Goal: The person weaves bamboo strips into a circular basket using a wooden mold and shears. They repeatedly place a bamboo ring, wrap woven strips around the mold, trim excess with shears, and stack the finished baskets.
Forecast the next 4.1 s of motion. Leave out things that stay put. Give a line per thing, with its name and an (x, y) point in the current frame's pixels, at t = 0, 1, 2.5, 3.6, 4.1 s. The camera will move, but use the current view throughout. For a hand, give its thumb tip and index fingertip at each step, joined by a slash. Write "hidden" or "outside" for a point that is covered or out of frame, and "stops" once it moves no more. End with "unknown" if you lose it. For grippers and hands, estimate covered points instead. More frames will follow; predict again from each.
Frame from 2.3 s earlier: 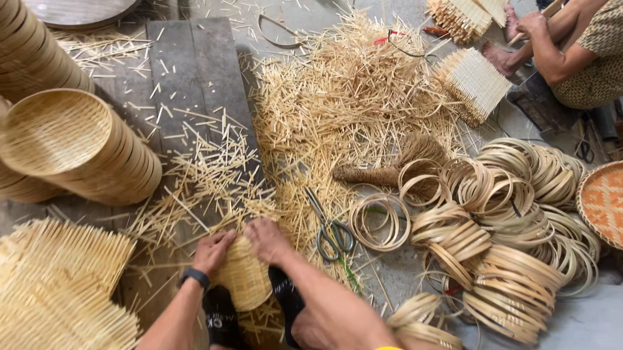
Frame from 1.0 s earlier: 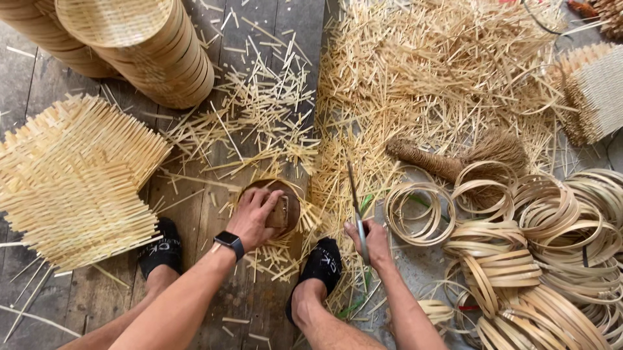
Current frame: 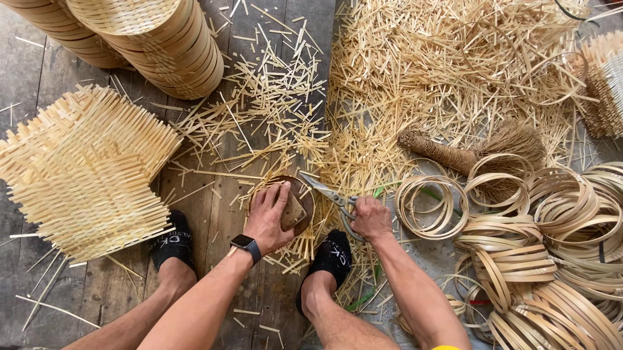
left hand: (294, 233)/(286, 182) (286, 226)/(283, 186) (286, 232)/(275, 183) (278, 237)/(281, 188) (275, 235)/(292, 194)
right hand: (350, 208)/(361, 210) (339, 208)/(354, 203) (333, 212)/(349, 206) (347, 210)/(359, 208) (354, 207)/(362, 207)

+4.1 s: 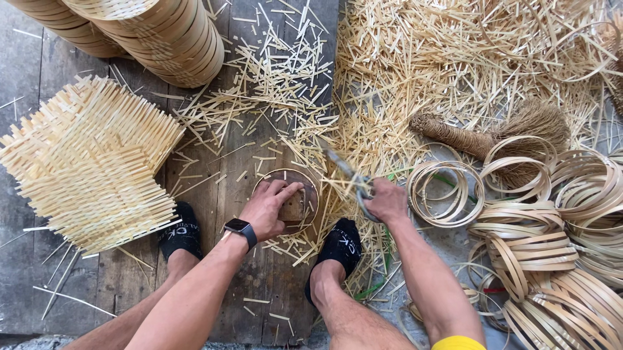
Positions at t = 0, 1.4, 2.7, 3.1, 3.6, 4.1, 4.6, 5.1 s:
metal shears: (354, 181) (391, 168) stops
round wooden mold with block handle: (289, 200) (300, 199) (319, 200) (315, 195) (320, 202) (337, 211) stops
round woven bamboo basket: (289, 199) (298, 198) (304, 190) (302, 184) (282, 191) (278, 168) (286, 127) outside
left hand: (283, 224)/(300, 182) (274, 189)/(270, 187) (304, 181)/(293, 171) (298, 169)/(291, 172) (258, 157)/(261, 179) (248, 185)/(246, 179) (253, 163)/(273, 158) outside
right hand: (365, 194)/(373, 194) (328, 200)/(329, 200) (308, 211)/(329, 180) (296, 209)/(318, 195) (316, 214)/(329, 197) (347, 221)/(342, 205) (357, 218)/(348, 205) (355, 214)/(345, 201)

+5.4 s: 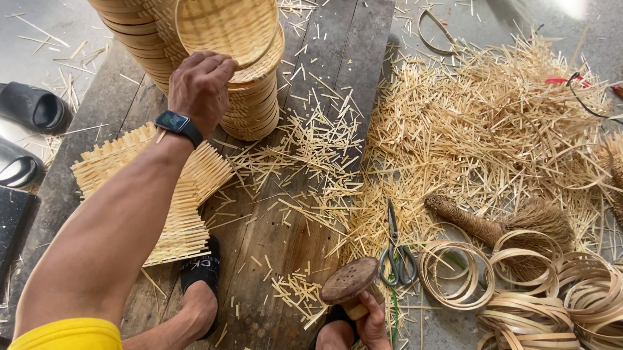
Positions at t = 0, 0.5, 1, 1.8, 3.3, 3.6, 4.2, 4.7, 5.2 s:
round wooden mold with block handle: (350, 283) (354, 288) (308, 255) (312, 260) stops
round woven bamboo basket: (227, 23) (241, 47) (238, 41) (243, 47) (230, 47) (231, 49) stops
left hand: (226, 67)/(234, 63) (245, 82)/(250, 83) (204, 75)/(192, 79) (213, 61)/(209, 88) (191, 56)/(196, 68) (189, 53)/(199, 65) (183, 51)/(198, 60) (174, 46)/(190, 85) (205, 69)/(191, 49)
right hand: (366, 291)/(356, 277) (367, 294)/(359, 280) (289, 278)/(312, 239) (282, 35)/(282, 37) (278, 44)/(280, 58) (279, 52)/(282, 69) (284, 59)/(282, 76) (271, 55)/(270, 72) (274, 61)/(271, 44)

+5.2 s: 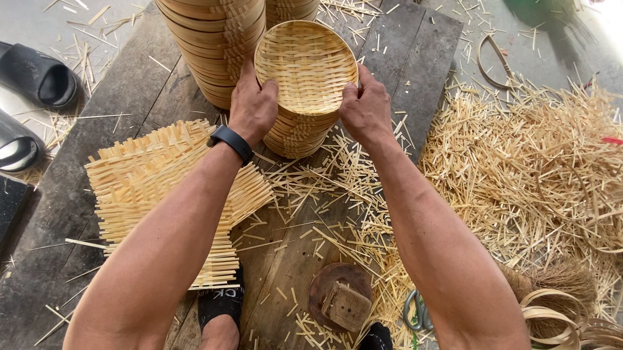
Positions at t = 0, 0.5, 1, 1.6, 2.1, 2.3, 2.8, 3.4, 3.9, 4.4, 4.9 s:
round wooden mold with block handle: (341, 297) (341, 297) (341, 297) (341, 297) (341, 297) (341, 297) (337, 309) (363, 335) hidden hidden hidden
woven bamboo mat: (212, 253) (212, 253) (212, 253) (212, 253) (212, 253) (212, 253) (156, 239) (360, 332) (366, 301) (352, 293) (358, 294)
left hand: (272, 79)/(256, 50) (271, 64)/(251, 43) (269, 62)/(249, 43) (272, 59)/(247, 46) (251, 54)/(223, 54) (262, 161)/(220, 107) (183, 249)/(186, 239) (337, 294)/(346, 279) (343, 317)/(360, 309) (306, 276)/(282, 249) (302, 266)/(282, 250)
right hand: (352, 85)/(349, 64) (352, 87)/(347, 68) (343, 85)/(347, 70) (344, 87)/(350, 75) (384, 76)/(373, 75) (400, 191)/(399, 194) (321, 315)/(343, 268) (398, 300)/(388, 283) (350, 295)/(345, 289) (364, 291)/(367, 283) (366, 290)/(369, 282)

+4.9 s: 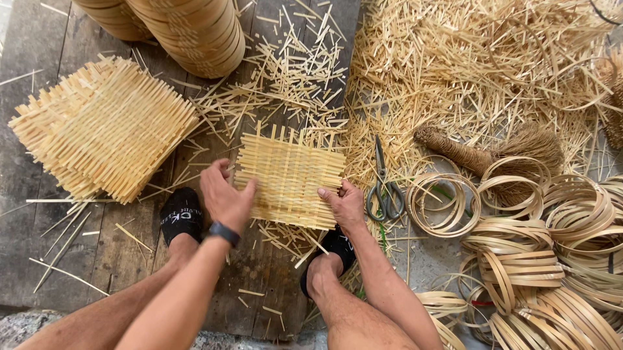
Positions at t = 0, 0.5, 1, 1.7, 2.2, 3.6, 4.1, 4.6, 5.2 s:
thin bamboo ring: hidden hidden (447, 201) (446, 206) (410, 215) (293, 190) (291, 226) (285, 192) (296, 176)
left hand: (253, 180)/(227, 167) (279, 215)/(278, 217) (282, 214)/(279, 213) (300, 242)/(297, 237) (341, 190)/(356, 178) (214, 153)/(251, 162) (259, 168)/(265, 176) (251, 156)/(252, 158) (263, 166)/(260, 157)
right hand: (319, 191)/(324, 185) (317, 189)/(321, 182) (424, 210)/(431, 208) (427, 228)/(432, 228) (476, 251)/(456, 244) (364, 172)/(337, 176) (348, 185)/(352, 220) (335, 192)/(334, 182) (330, 179)/(333, 173)

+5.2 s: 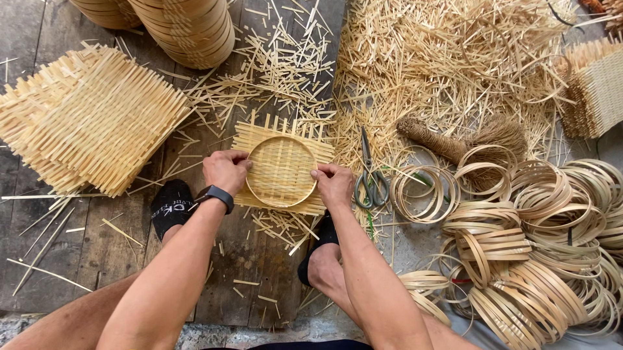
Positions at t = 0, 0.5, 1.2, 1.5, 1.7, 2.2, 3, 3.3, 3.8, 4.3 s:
metal shears: (369, 173) (369, 173) (369, 173) (369, 173) (369, 173) (369, 173) (369, 173) (369, 173) (367, 180) (382, 209)
woven bamboo mat: (282, 167) (282, 167) (282, 167) (282, 167) (282, 167) (293, 154) (283, 171) (286, 168) (288, 198) (292, 182)
left hand: (248, 162)/(245, 153) (247, 164)/(242, 156) (248, 167)/(243, 160) (247, 166)/(243, 159) (248, 166)/(244, 158) (283, 135)/(284, 133) (283, 136)/(283, 141) (294, 154)/(291, 130) (261, 245)/(276, 238) (295, 203)/(270, 165)
right hand: (315, 173)/(318, 168) (314, 170)/(318, 165) (314, 171)/(316, 167) (313, 169)/(317, 164) (309, 169)/(314, 162) (267, 183)/(262, 154) (293, 138)/(297, 156) (373, 134)/(378, 149) (364, 208)/(375, 199) (390, 226)/(387, 211)

